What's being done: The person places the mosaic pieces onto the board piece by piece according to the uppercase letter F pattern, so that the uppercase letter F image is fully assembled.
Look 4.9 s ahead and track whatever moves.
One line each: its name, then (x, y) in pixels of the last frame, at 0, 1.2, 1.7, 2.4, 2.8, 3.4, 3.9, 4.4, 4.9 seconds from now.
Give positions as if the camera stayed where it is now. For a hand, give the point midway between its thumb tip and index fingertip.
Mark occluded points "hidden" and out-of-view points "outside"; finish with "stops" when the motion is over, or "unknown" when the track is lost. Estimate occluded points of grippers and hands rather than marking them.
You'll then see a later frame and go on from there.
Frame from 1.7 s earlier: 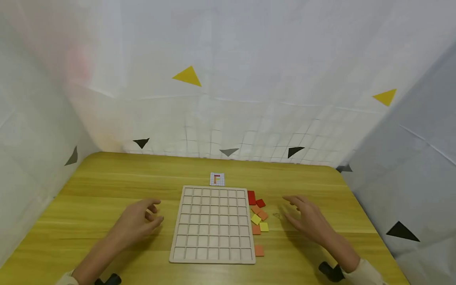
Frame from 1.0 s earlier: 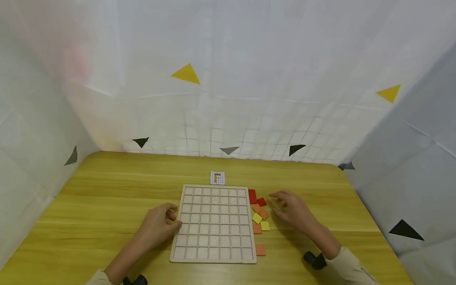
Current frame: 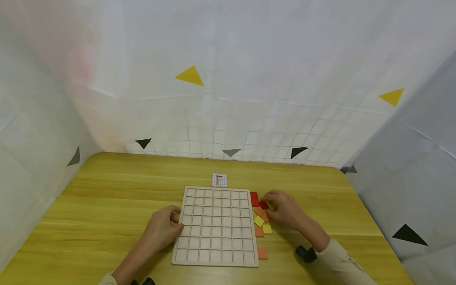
red square mosaic tile: (263, 205) (265, 204) (267, 203) (262, 202) (255, 201) (246, 201) (237, 201) (229, 201) (223, 200)
right hand: (267, 206) (269, 207) (271, 205) (265, 203) (259, 202) (249, 203) (240, 203) (231, 202) (226, 202)

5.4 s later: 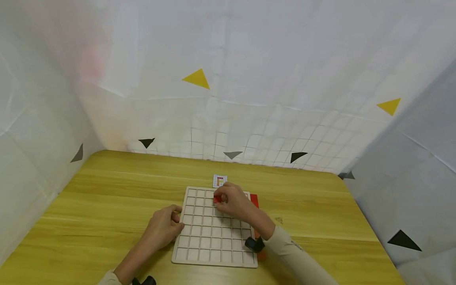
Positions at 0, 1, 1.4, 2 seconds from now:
red square mosaic tile: (217, 199) (210, 200) stops

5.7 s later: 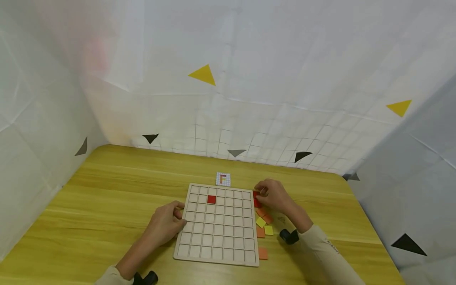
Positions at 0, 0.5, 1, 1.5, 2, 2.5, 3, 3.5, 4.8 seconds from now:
red square mosaic tile: (256, 194) (256, 193) (257, 192) (259, 192) (258, 191) (255, 191) (250, 191) (244, 193) (231, 196)
right hand: (260, 194) (259, 194) (259, 194) (262, 193) (260, 192) (257, 193) (252, 194) (246, 195) (233, 198)

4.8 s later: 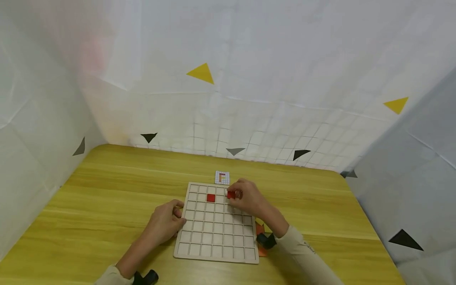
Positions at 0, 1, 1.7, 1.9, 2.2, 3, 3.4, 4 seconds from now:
red square mosaic tile: (231, 195) (223, 196) (219, 198) stops
right hand: (233, 196) (226, 198) (223, 199) (222, 199) (223, 200) (233, 194) (241, 193) (249, 194)

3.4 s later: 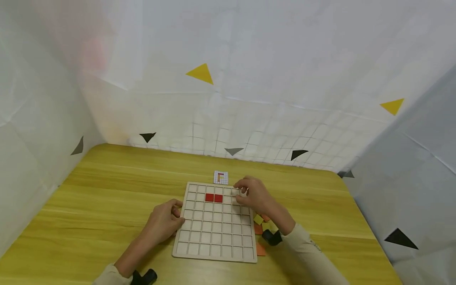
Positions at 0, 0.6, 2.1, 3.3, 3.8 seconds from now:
right hand: (239, 193) (248, 194) (258, 202) stops

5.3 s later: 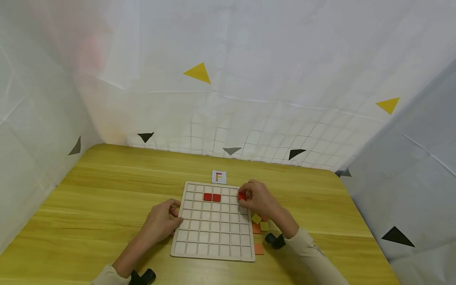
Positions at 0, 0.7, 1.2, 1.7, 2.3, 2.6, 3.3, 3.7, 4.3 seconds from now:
red square mosaic tile: (242, 196) (235, 195) (231, 195) (228, 196) stops
right hand: (243, 198) (236, 197) (232, 198) (230, 197) (228, 198) (228, 199) (235, 197) (241, 196) (246, 197)

